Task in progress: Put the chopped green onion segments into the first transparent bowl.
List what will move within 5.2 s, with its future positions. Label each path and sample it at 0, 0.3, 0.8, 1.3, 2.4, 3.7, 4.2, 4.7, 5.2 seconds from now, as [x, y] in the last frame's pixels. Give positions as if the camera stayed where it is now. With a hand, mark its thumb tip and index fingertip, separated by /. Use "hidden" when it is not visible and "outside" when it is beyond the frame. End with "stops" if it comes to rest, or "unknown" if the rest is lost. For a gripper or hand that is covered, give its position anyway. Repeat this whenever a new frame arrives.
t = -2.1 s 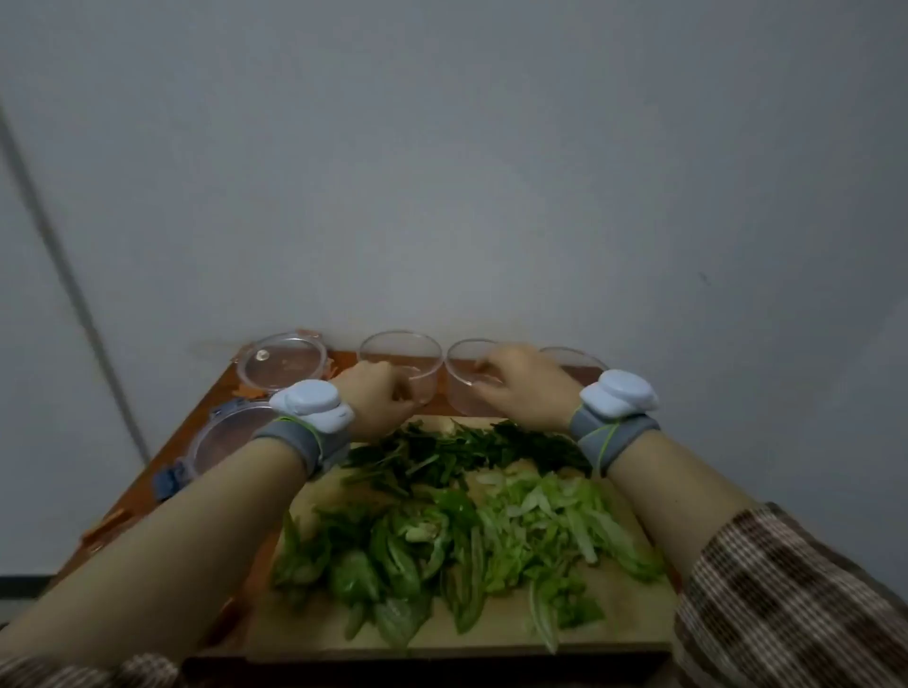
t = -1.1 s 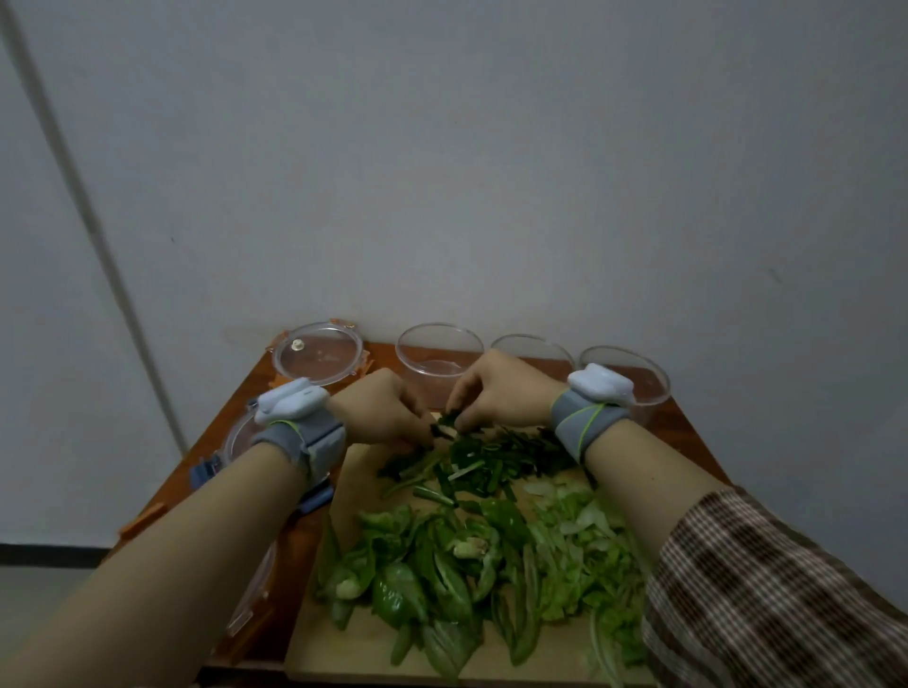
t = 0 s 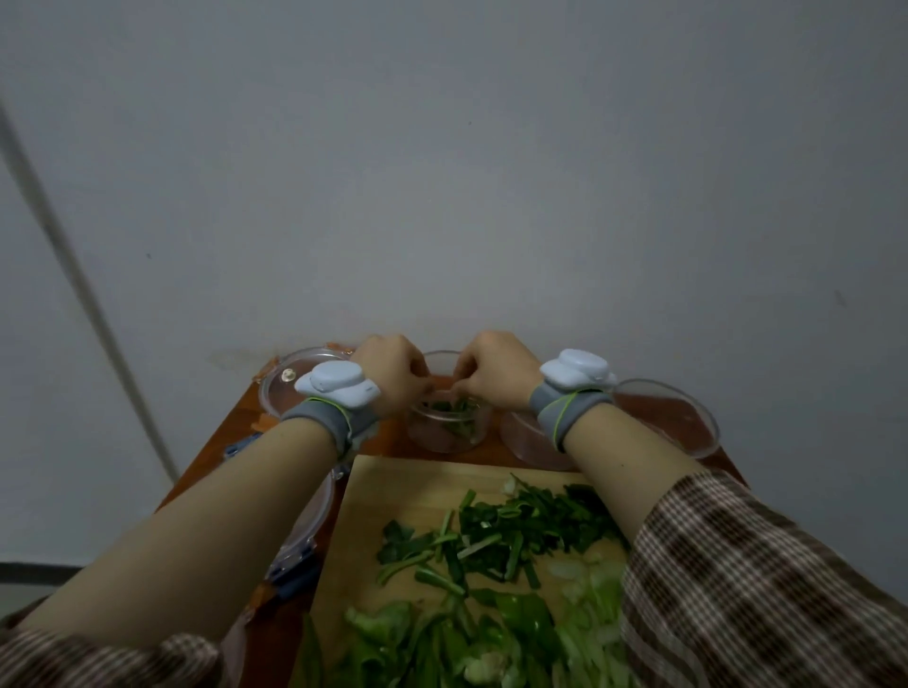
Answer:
chopped green onion segments: [454, 416] [454, 416] [454, 530] [453, 516] [449, 410] [536, 500] [492, 345] [447, 392] [530, 531]
left hand: [437, 377]/[428, 377] [443, 446]/[427, 449] [432, 570]/[427, 521] [434, 549]/[434, 535] [429, 367]/[436, 366] [508, 505]/[500, 495] [446, 360]/[435, 359] [437, 384]/[430, 377] [438, 370]/[445, 364]
right hand: [457, 382]/[455, 381] [467, 426]/[463, 416] [461, 545]/[440, 496] [462, 497]/[454, 480] [461, 382]/[452, 374] [564, 486]/[553, 472] [502, 344]/[504, 332] [457, 384]/[452, 370] [471, 373]/[465, 361]

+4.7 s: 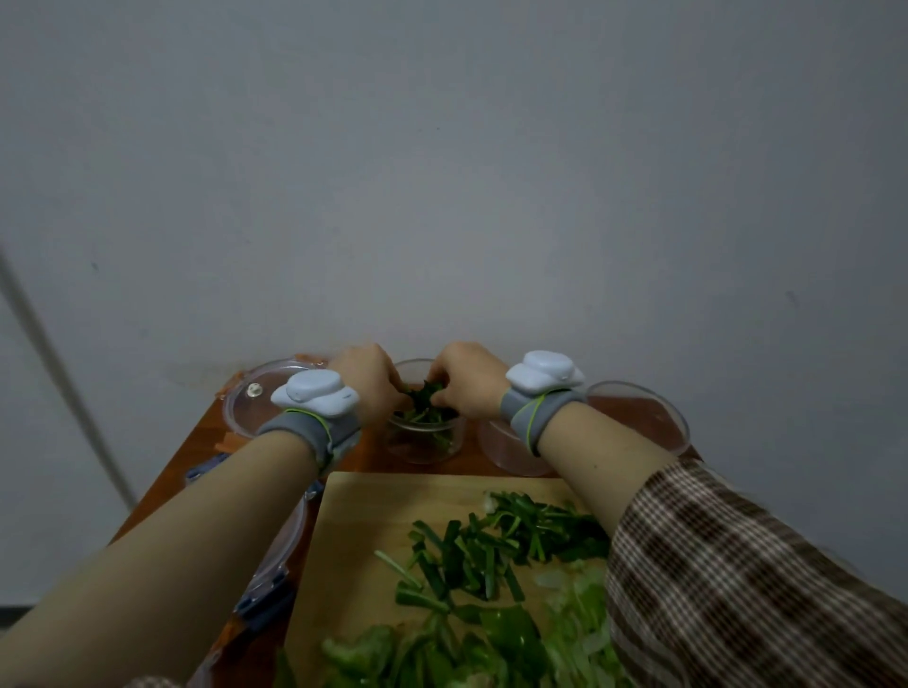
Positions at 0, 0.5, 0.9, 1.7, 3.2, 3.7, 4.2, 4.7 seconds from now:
chopped green onion segments: [423, 401] [511, 540] [484, 536] [489, 537] [426, 421] [426, 421] [458, 562] [455, 559]
left hand: [412, 394]/[405, 387] [413, 380]/[419, 373] [472, 507]/[472, 492] [474, 550]/[481, 537] [410, 387]/[410, 384] [426, 407]/[431, 406] [435, 595]/[454, 532] [439, 585]/[449, 551]
right hand: [432, 393]/[427, 378] [447, 382]/[440, 369] [497, 500]/[489, 475] [498, 512]/[487, 498] [440, 396]/[434, 392] [473, 424]/[467, 420] [453, 564]/[465, 507] [475, 579]/[468, 543]

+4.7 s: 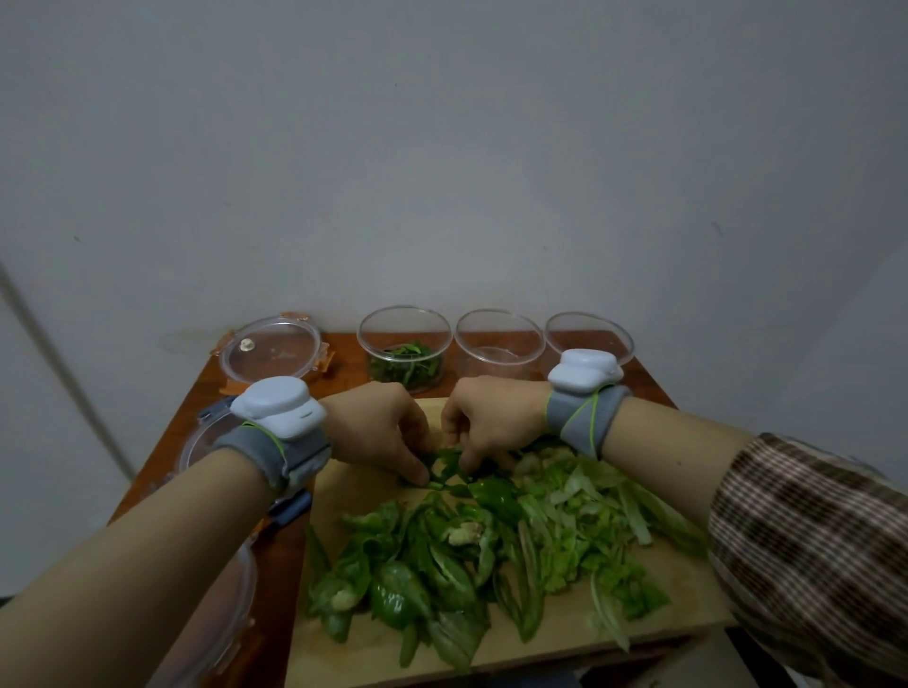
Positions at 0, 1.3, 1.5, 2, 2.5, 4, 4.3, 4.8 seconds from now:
chopped green onion segments: [444, 464] [408, 306] [407, 335] [407, 360] [407, 360] [442, 450] [449, 453] [446, 445]
left hand: [433, 471]/[439, 451] [399, 323]/[390, 320] [399, 331]/[391, 331] [383, 318]/[390, 311] [431, 476]/[431, 447] [425, 444]/[424, 423] [410, 441]/[414, 431] [414, 430]/[415, 425]
right hand: [462, 468]/[454, 445] [407, 312]/[408, 299] [414, 328]/[409, 316] [425, 318]/[412, 318] [475, 443]/[476, 436] [454, 474]/[439, 439] [458, 455]/[453, 446] [459, 441]/[453, 436]

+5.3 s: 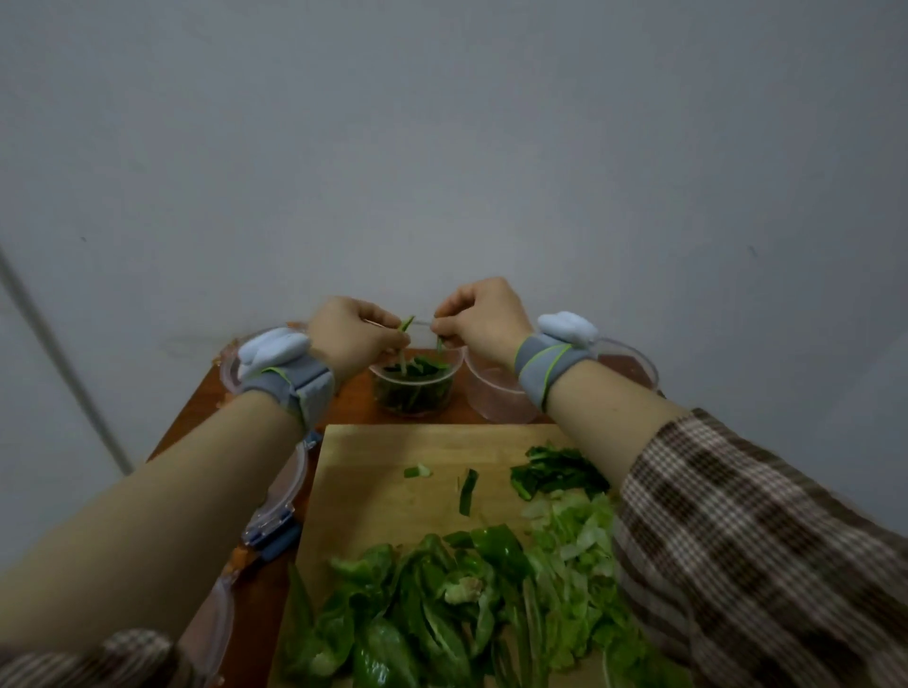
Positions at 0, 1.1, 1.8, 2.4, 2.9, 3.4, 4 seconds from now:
chopped green onion segments: [414, 331] [460, 497] [425, 375] [416, 383] [416, 383] [577, 470] [566, 438]
left hand: [409, 337]/[400, 331] [429, 475]/[437, 463] [413, 361]/[410, 368] [394, 342]/[397, 336] [548, 428]/[544, 425] [567, 458]/[561, 442] [542, 434]/[540, 427]
right hand: [436, 329]/[440, 325] [460, 493]/[451, 486] [457, 360]/[455, 363] [434, 348]/[426, 341] [594, 413]/[591, 412] [592, 453]/[598, 436] [603, 427]/[598, 417]

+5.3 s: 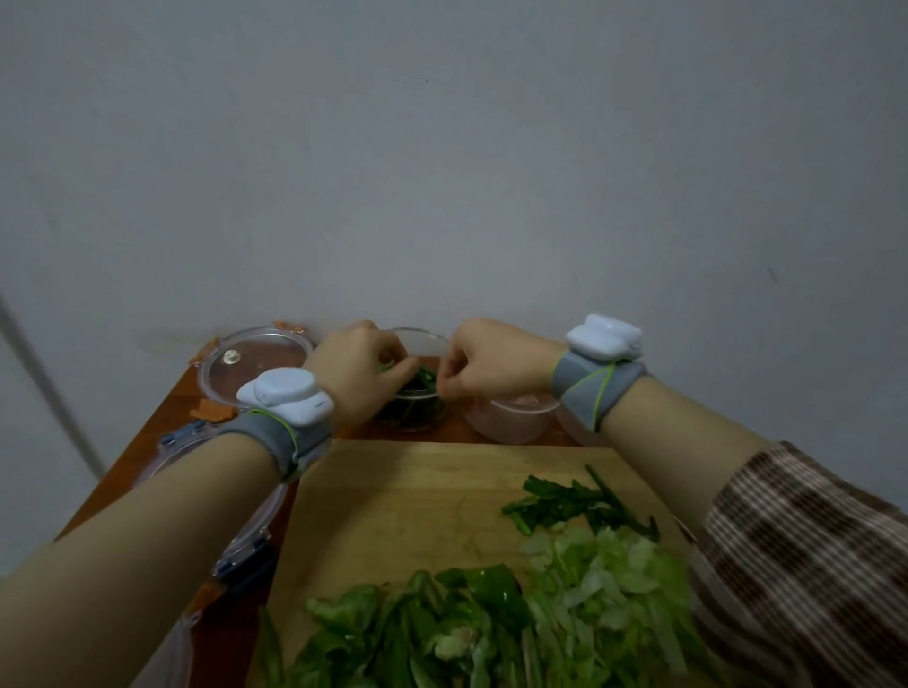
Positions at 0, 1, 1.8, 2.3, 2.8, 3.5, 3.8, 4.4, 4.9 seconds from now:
chopped green onion segments: [416, 390] [416, 390] [416, 390] [416, 390] [416, 390] [416, 390] [416, 390] [595, 510] [571, 455]
left hand: [418, 357]/[407, 362] [424, 390]/[414, 385] [419, 385]/[411, 383] [402, 386]/[394, 372] [394, 387]/[387, 357] [391, 364]/[404, 347] [541, 478]/[533, 448] [564, 495]/[559, 477] [543, 449]/[540, 443]
right hand: [448, 383]/[445, 394] [463, 426]/[468, 445] [452, 409]/[454, 418] [455, 408]/[454, 417] [445, 384]/[443, 391] [482, 353]/[482, 359] [610, 472]/[609, 458] [599, 507]/[583, 482] [596, 450]/[598, 448]

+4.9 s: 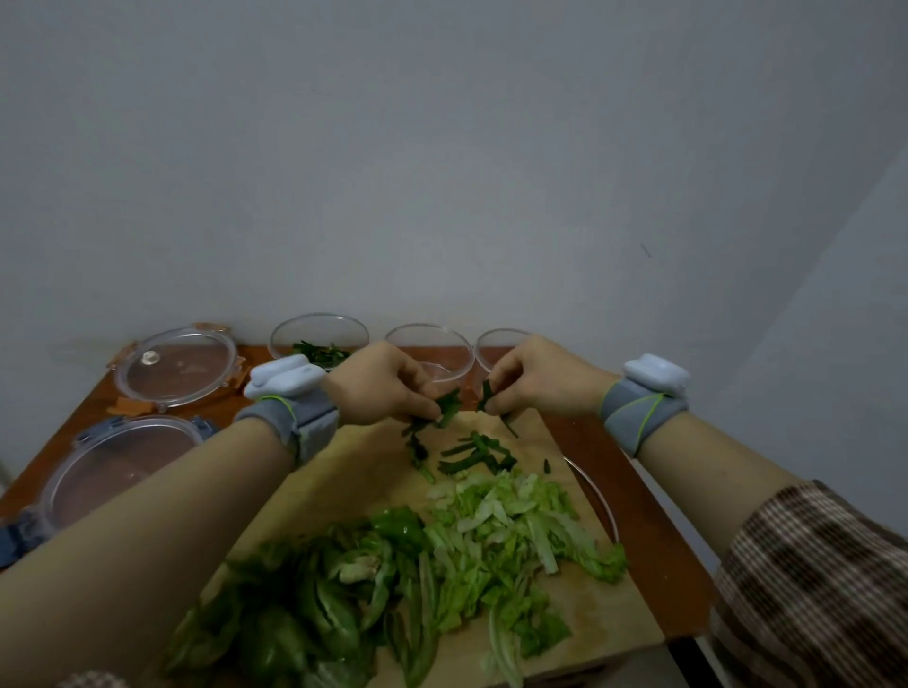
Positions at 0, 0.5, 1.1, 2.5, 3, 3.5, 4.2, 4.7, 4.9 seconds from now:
chopped green onion segments: [451, 407] [335, 317] [322, 359] [471, 453] [465, 452] [474, 444] [467, 443] [454, 437] [456, 441]
left hand: [439, 410]/[437, 406] [319, 319]/[315, 317] [301, 342]/[302, 347] [399, 454]/[407, 441] [426, 463]/[431, 449] [455, 447]/[435, 431] [439, 443]/[431, 425] [441, 443]/[438, 423] [439, 441]/[443, 429]
right hand: [487, 408]/[488, 406] [358, 321]/[361, 312] [341, 336]/[327, 339] [500, 438]/[501, 435] [486, 458]/[485, 436] [495, 458]/[482, 433] [491, 444]/[489, 429] [465, 450]/[462, 430] [469, 445]/[461, 435]

